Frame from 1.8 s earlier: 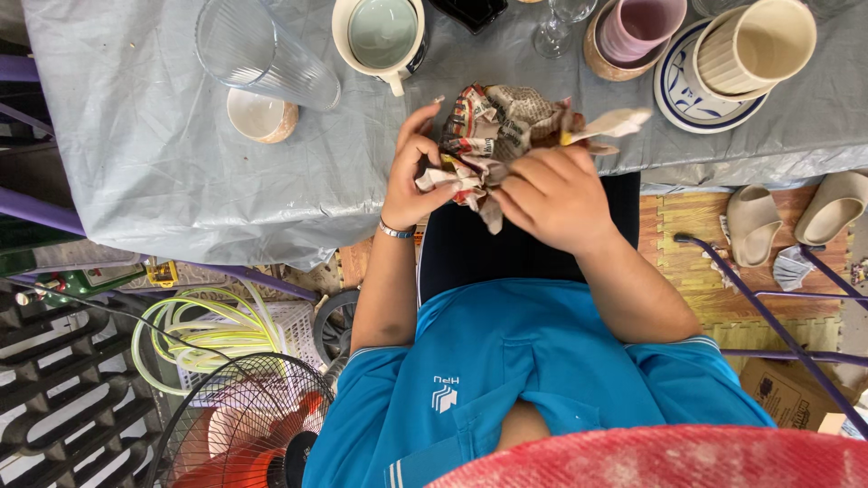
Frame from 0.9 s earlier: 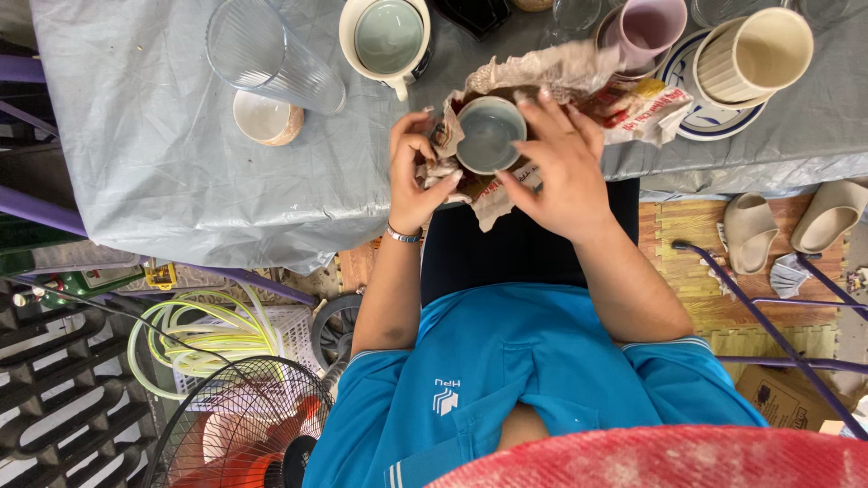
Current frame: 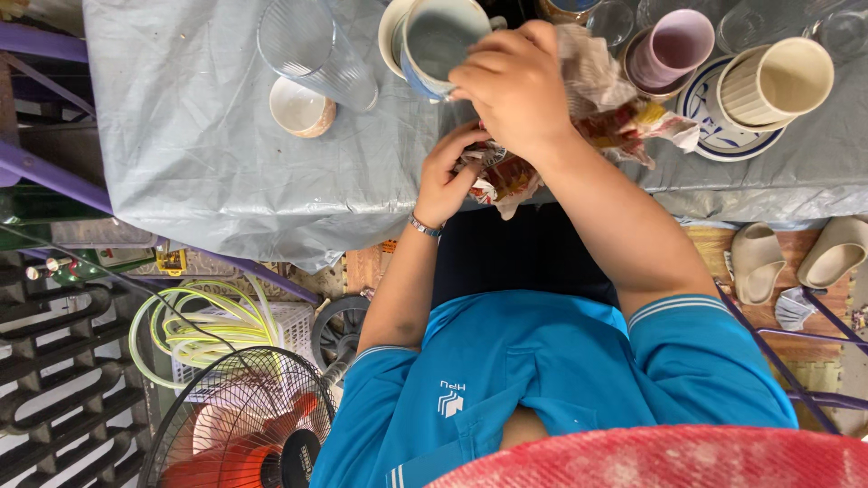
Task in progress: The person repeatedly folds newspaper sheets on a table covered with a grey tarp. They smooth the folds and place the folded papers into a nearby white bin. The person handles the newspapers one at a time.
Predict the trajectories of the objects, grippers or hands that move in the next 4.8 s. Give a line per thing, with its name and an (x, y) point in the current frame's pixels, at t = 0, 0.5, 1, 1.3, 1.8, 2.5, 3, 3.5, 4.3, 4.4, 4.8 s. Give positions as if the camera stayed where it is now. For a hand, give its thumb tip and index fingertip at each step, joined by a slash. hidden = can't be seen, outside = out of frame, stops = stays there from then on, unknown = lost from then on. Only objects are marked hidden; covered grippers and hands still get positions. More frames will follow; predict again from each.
newspaper sheet with red emblem and colour photo: (570, 129) (550, 124) (553, 140) (539, 142) (536, 134) (532, 185) (519, 192) (522, 178) (530, 159) stops
light blue ceramic teacup: (445, 47) (419, 32) (412, 42) stops
left hand: (475, 163)/(487, 134) (481, 157)/(491, 128) (475, 176)/(462, 133) (460, 189)/(448, 158) (477, 198)/(505, 160) (449, 222)/(449, 195) (463, 227)/(464, 196) (456, 233)/(454, 203) (512, 196)/(524, 172) (524, 207)/(530, 167) (506, 181)/(477, 132)
right hand: (456, 95)/(465, 86) (426, 65)/(422, 55) (514, 195)/(515, 184) (527, 211)/(525, 180) (532, 234)/(521, 189) (603, 239)/(587, 205) (587, 224)/(566, 199) (611, 238)/(614, 227) (588, 186)/(594, 181) (584, 200)/(590, 193) (600, 192)/(624, 168)

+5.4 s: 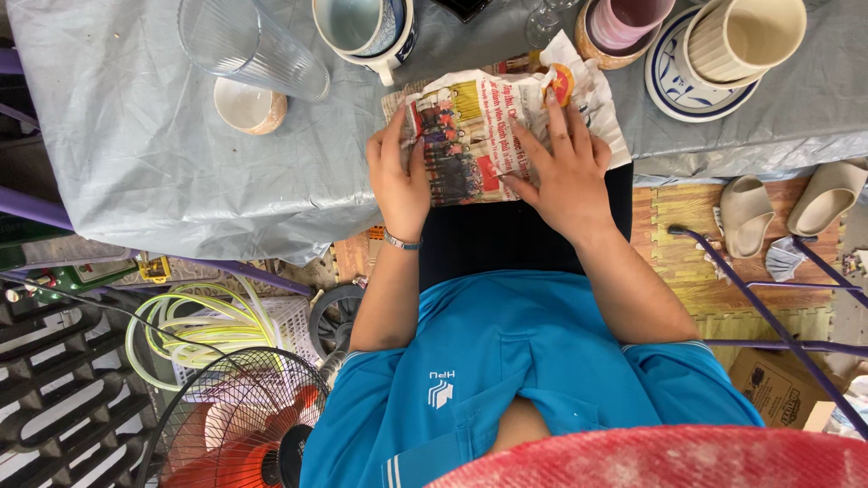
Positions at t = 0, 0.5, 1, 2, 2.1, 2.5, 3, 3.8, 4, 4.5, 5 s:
newspaper sheet with red emblem and colour photo: (499, 136) (498, 134) (493, 134) (438, 114) (436, 114) (448, 125) (433, 132) (435, 139) (432, 139) (450, 144) (473, 129)
left hand: (417, 148)/(401, 108) (502, 154)/(496, 114) (501, 140)/(471, 83) (480, 144)/(470, 98) (482, 144)/(472, 98) (475, 124)/(461, 71) (419, 94)/(436, 54) (440, 175)/(429, 125) (442, 187)/(426, 127) (442, 223)/(451, 165) (455, 157)/(423, 121)
right hand: (509, 182)/(518, 124) (505, 191)/(529, 118) (549, 163)/(587, 121) (428, 207)/(432, 189) (427, 214)/(431, 193) (490, 141)/(494, 99) (449, 150)/(450, 96) (475, 177)/(455, 147) (509, 192)/(476, 168) (509, 183)/(496, 166) (514, 108)/(536, 131)

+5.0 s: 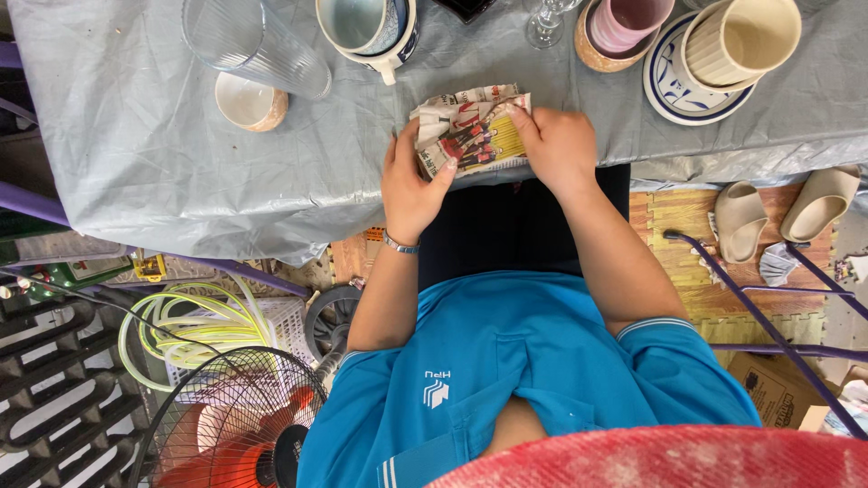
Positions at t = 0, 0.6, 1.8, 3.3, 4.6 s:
left hand: (454, 158)/(423, 122) (439, 123)/(429, 124) (470, 130)/(456, 89) (483, 146)/(468, 99) (454, 158)/(447, 109)
right hand: (513, 111)/(535, 134) (504, 96)/(525, 127) (483, 146)/(486, 102) (434, 187)/(451, 111) (481, 178)/(470, 158)

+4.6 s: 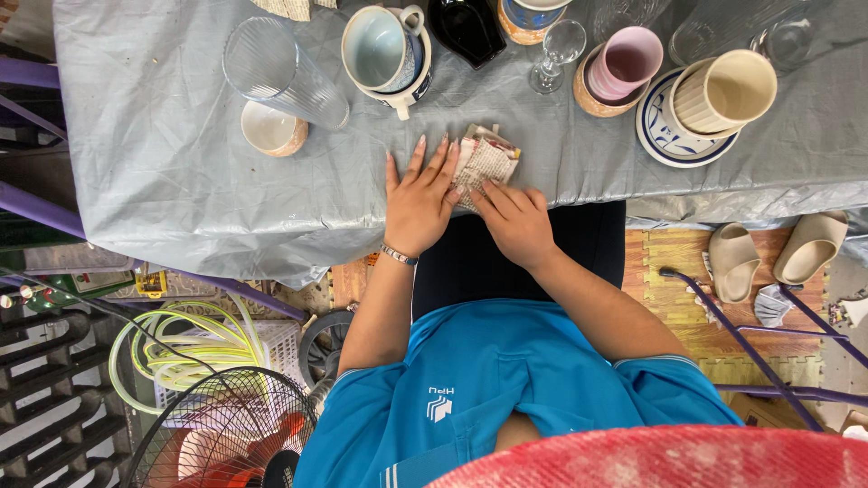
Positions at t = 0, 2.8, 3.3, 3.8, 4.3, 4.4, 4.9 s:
small newspaper sheet with red and black headlines: hidden hidden hidden hidden (507, 127) (512, 127) (497, 148)
left hand: (458, 190)/(453, 144) (470, 162)/(454, 127) (476, 160)/(459, 124) (473, 166)/(456, 133) (512, 169)/(482, 97) (518, 166)/(487, 97) (490, 155)/(485, 114)

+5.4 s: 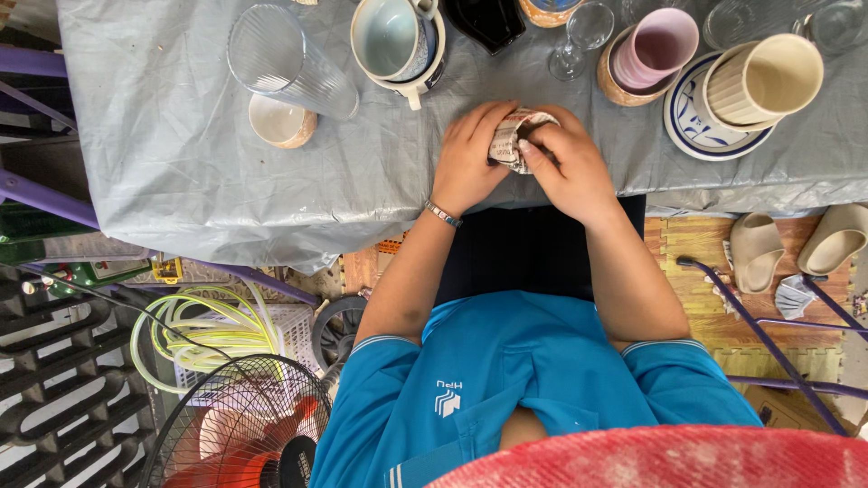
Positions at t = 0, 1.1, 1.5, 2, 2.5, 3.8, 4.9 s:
small newspaper sheet with red and black headlines: (521, 140) (494, 116) (497, 124) (475, 131) (504, 157) (521, 142) (526, 155)
small white floral cup: hidden hidden hidden (530, 132) (579, 114) (511, 68) (511, 68)
left hand: (516, 154)/(513, 102) (474, 116)/(484, 114) (458, 110)/(484, 115) (436, 113)/(462, 99) (469, 112)/(471, 146) (521, 196)/(519, 176) (509, 218)/(510, 198)
right hand: (524, 150)/(527, 145) (502, 144)/(505, 109) (527, 123)/(544, 72) (519, 145)/(548, 115) (562, 158)/(578, 141) (538, 229)/(527, 186) (553, 203)/(545, 173)

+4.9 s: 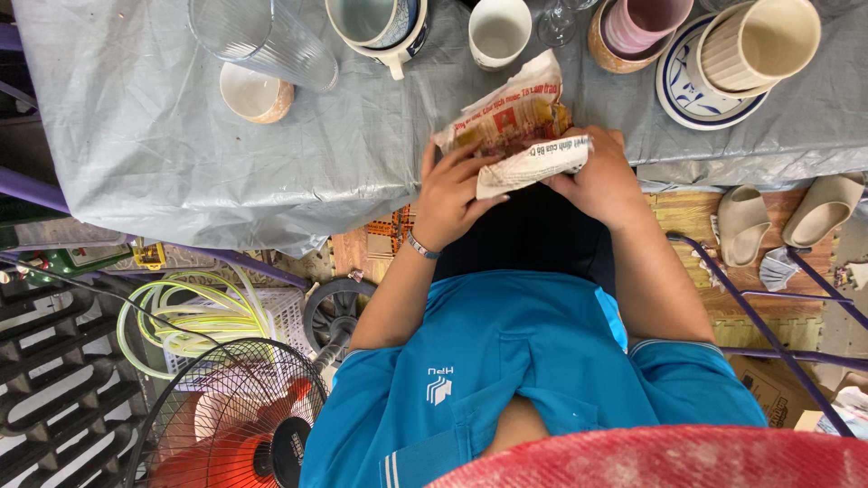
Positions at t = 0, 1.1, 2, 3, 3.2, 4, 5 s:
small newspaper sheet with red and black headlines: (515, 129) (485, 134) (481, 130) (479, 139) (483, 154) (486, 140) (521, 127)
left hand: (499, 195)/(499, 174) (473, 152)/(461, 144) (501, 167)/(500, 115) (481, 190)/(466, 126) (459, 229)/(461, 165) (436, 146)/(423, 130) (511, 187)/(495, 129)
right hand: (543, 178)/(535, 147) (523, 159)/(535, 144) (530, 150)/(516, 117) (507, 141)/(506, 101) (524, 175)/(511, 139) (532, 120)/(545, 127) (578, 110)/(591, 117)

